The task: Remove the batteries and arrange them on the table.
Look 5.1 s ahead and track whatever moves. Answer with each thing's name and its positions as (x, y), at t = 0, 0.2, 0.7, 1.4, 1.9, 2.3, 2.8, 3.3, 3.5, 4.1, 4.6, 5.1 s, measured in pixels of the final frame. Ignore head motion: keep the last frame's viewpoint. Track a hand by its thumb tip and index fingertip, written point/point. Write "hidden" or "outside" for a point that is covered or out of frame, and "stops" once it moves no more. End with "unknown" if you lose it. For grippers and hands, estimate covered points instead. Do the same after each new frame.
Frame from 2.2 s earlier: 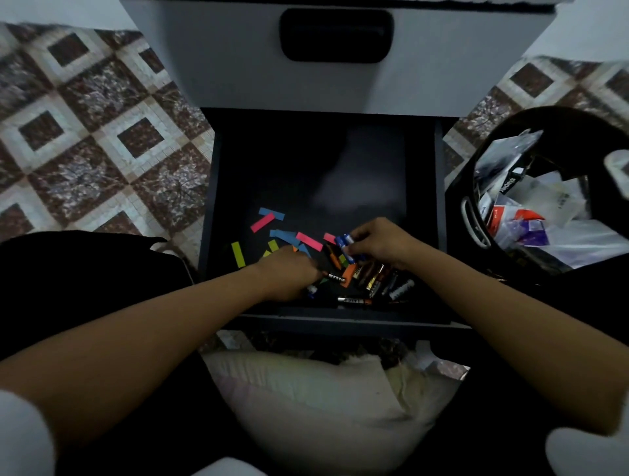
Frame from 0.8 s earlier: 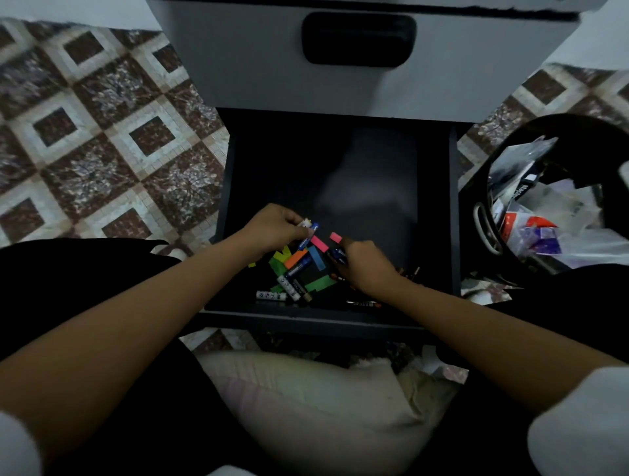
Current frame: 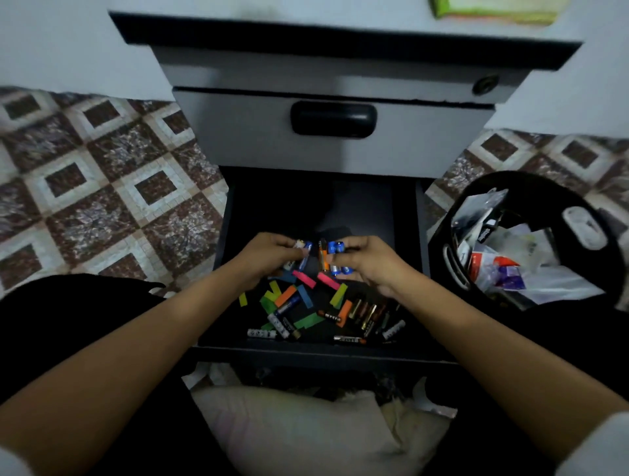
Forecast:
white and blue batteries: (300, 253) (304, 236) (343, 83) outside outside outside outside outside outside outside outside outside
blue and orange batteries: (334, 256) (344, 239) (430, 64) outside outside outside outside outside outside stops
white patterned notepad stack: (499, 6) (499, 6) (499, 6) (499, 6) (499, 6) (499, 6) (499, 6) (499, 6) (499, 6) outside outside outside
left hand: (308, 251)/(306, 255) (315, 230)/(313, 233) (361, 72)/(354, 77) outside outside outside outside outside outside outside outside outside
right hand: (324, 260)/(325, 251) (334, 243)/(333, 228) (403, 72)/(411, 75) outside outside outside outside outside outside outside outside/(538, 2) outside

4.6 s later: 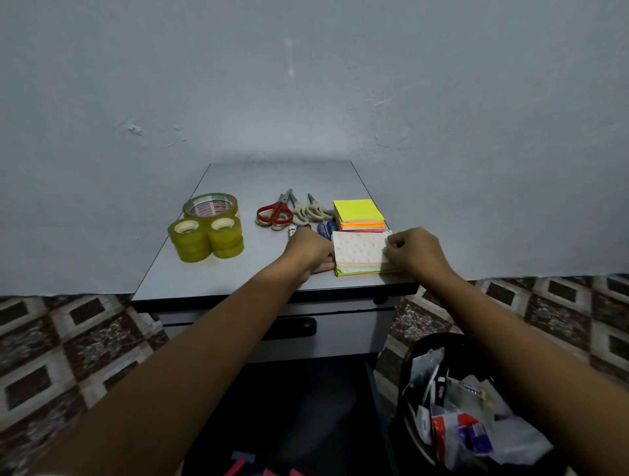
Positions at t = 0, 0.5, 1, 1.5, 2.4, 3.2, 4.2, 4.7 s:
left hand: (331, 248)/(334, 245) (328, 248)/(339, 247) (291, 234)/(292, 223) (309, 237)/(305, 224) (298, 267)/(296, 241) (275, 462)/(277, 439) outside outside
right hand: (391, 247)/(391, 259) (393, 241)/(391, 237) (341, 219)/(337, 216) (321, 233)/(325, 233) (316, 259)/(311, 248) (318, 469)/(313, 464) outside outside

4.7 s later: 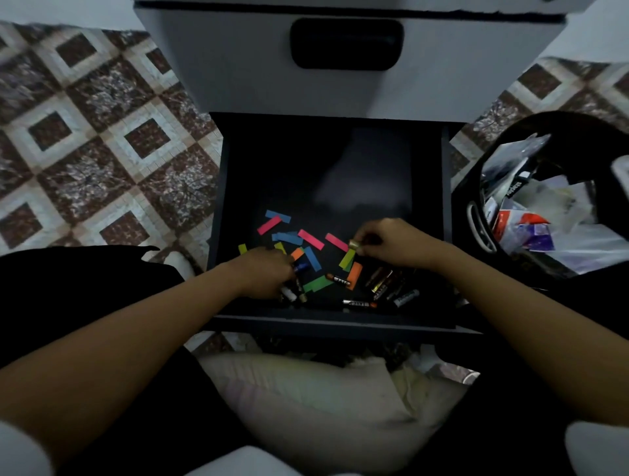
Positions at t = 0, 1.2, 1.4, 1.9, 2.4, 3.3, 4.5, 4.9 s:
white and black batteries: (293, 292) (293, 269) (294, 268) (294, 268) (303, 279) hidden outside outside
gold and black batteries: (354, 244) (353, 297) (341, 284) (353, 297) (354, 297) (346, 259) outside outside
left hand: (291, 290)/(294, 280) (293, 267)/(290, 264) (294, 266)/(290, 264) (297, 267)/(290, 265) (307, 278)/(305, 275) (311, 279)/(315, 275) outside outside
right hand: (356, 248)/(351, 242) (350, 298)/(356, 294) (342, 289)/(339, 282) (350, 294)/(356, 289) (355, 294)/(361, 291) (343, 261)/(337, 262) outside outside

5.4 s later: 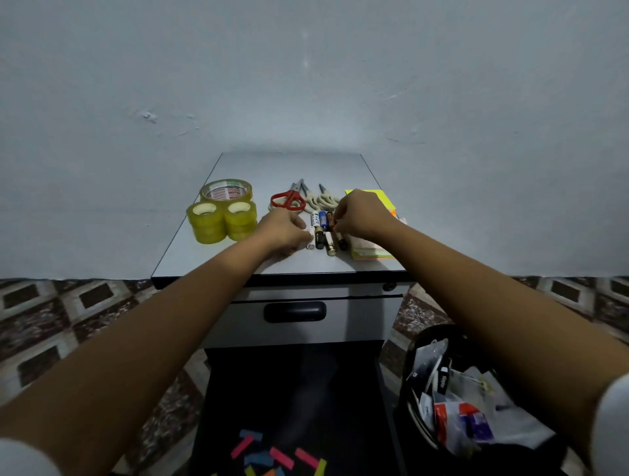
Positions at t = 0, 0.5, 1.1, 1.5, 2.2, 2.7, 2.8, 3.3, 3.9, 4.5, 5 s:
copper and white batteries: hidden hidden hidden hidden hidden hidden hidden hidden outside outside (311, 450)
left hand: (311, 236)/(308, 230) (319, 242)/(317, 229) (317, 242)/(316, 231) (316, 243)/(315, 231) (304, 364)/(309, 341) (290, 454)/(293, 431) (289, 460)/(292, 442) outside outside/(311, 475) outside (314, 462)/(307, 463)
right hand: (337, 223)/(341, 220) (334, 244)/(334, 235) (334, 244)/(336, 236) (337, 242)/(339, 233) (329, 340)/(329, 321) (322, 456)/(317, 441) (325, 468)/(320, 454) (347, 475)/outside outside (347, 460)/(342, 461) outside/(330, 475)

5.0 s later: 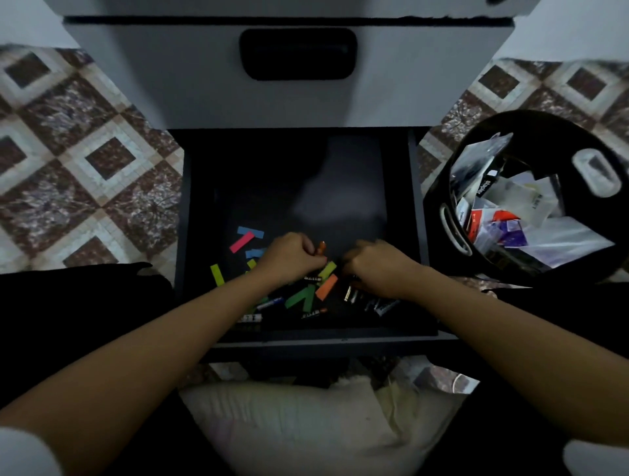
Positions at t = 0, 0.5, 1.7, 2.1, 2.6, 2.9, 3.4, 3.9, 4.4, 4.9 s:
copper and white batteries: (320, 249) (320, 255) (372, 290) (299, 252) (282, 257) (282, 257) (297, 244) (321, 131) outside outside
black and copper batteries: hidden (345, 280) (356, 224) (354, 283) (366, 298) (363, 297) (345, 262) (384, 136) outside outside
left hand: (323, 259)/(315, 261) (320, 263)/(321, 260) (370, 295)/(363, 296) (303, 257)/(303, 256) (285, 263)/(285, 262) (284, 262)/(285, 261) (301, 250)/(300, 245) (330, 140)/(335, 128) outside outside
right hand: (345, 275)/(339, 270) (348, 270)/(346, 266) (360, 234)/(355, 223) (362, 284)/(351, 280) (368, 289)/(364, 289) (366, 282)/(364, 282) (350, 271)/(348, 270) (373, 142)/(377, 124) outside outside

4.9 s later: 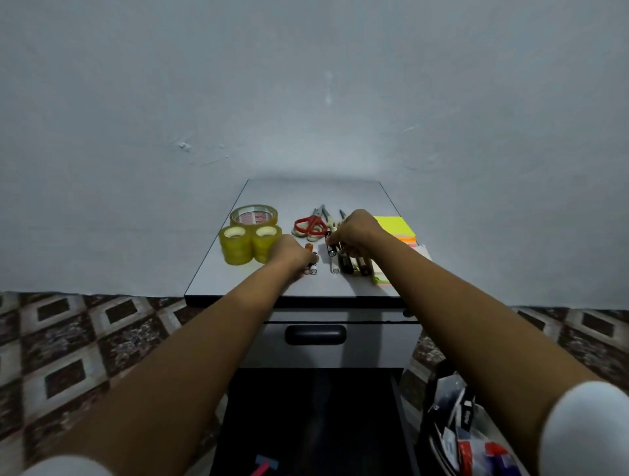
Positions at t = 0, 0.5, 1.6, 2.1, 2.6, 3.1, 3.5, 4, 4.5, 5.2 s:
copper and white batteries: (310, 259) (314, 242) (313, 245) (313, 244) (311, 245) (311, 245) hidden hidden hidden hidden
left hand: (318, 258)/(308, 257) (320, 248)/(312, 238) (313, 248)/(313, 243) (313, 248)/(314, 244) (322, 270)/(314, 250) (302, 428)/(303, 403) outside/(295, 475) outside outside outside
right hand: (328, 245)/(342, 239) (323, 241)/(334, 230) (328, 246)/(327, 243) (333, 245)/(330, 239) (329, 258)/(327, 250) (339, 410)/(338, 393) outside outside/(327, 471) outside outside

